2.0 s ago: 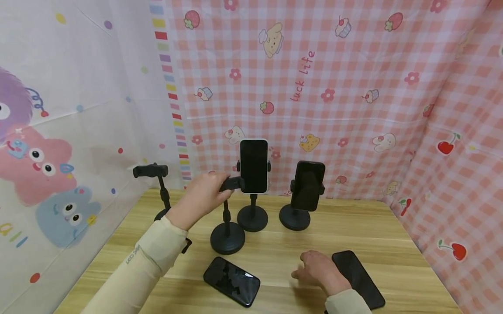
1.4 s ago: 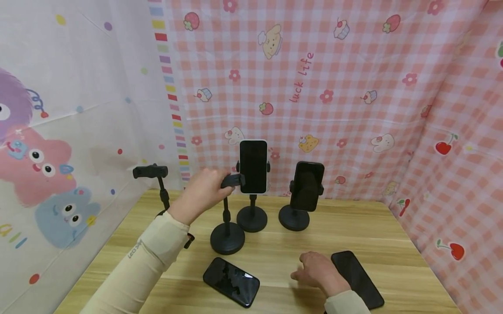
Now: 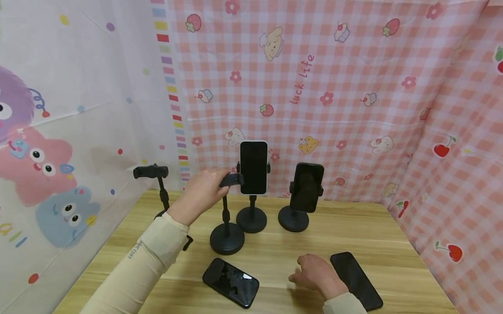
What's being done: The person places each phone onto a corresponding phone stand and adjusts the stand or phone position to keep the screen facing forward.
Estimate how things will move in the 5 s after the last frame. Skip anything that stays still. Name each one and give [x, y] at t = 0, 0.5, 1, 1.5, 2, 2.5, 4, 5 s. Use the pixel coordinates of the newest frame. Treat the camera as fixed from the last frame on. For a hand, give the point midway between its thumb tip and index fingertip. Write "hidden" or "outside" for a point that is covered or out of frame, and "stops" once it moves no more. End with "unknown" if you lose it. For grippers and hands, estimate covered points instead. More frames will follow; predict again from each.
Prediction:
black phone stand: [226, 215] [218, 210] stops
left hand: [230, 179] [220, 179] [221, 173] [217, 172] [210, 180] [208, 196] [195, 246] [195, 250]
right hand: [291, 266] [291, 265] [288, 266] [286, 266] [280, 265] [270, 265] [245, 287] [238, 286]

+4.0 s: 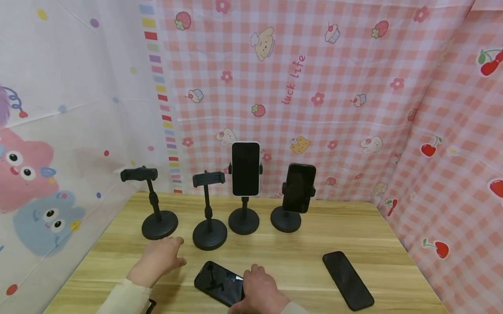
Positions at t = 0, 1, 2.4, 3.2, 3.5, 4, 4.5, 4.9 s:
black smartphone: [222, 284] [222, 284] [226, 287] [227, 288] [227, 288] [228, 284] [230, 268] [231, 256]
left hand: [186, 250] [187, 253] [187, 249] [187, 245] [188, 240] [188, 233] [190, 216] [196, 190]
right hand: [238, 290] [230, 289] [235, 294] [237, 294] [237, 294] [238, 291] [239, 276] [239, 264]

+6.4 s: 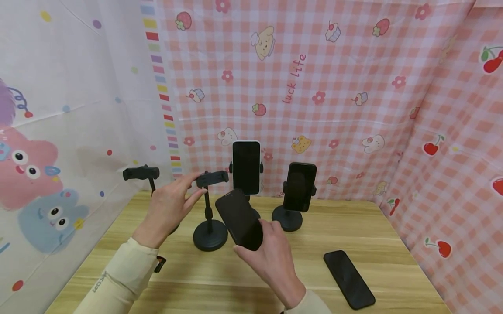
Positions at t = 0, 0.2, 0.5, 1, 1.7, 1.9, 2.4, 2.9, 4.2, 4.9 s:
black smartphone: [239, 220] [238, 215] [233, 209] [221, 198] [216, 186] [214, 184] [209, 180] [210, 177] stops
right hand: [246, 230] [244, 225] [237, 220] [225, 210] [220, 197] [218, 195] [213, 192] [213, 189] stops

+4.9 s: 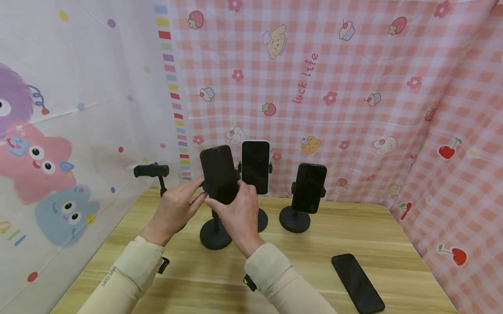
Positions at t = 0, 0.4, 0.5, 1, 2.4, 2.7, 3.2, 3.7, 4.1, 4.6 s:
black smartphone: [220, 175] [221, 175] [220, 175] [218, 178] [210, 177] [210, 177] [211, 179] stops
right hand: [223, 187] [225, 184] [227, 181] [230, 172] [221, 176] [221, 176] [222, 177] [223, 179] [224, 181] [230, 185]

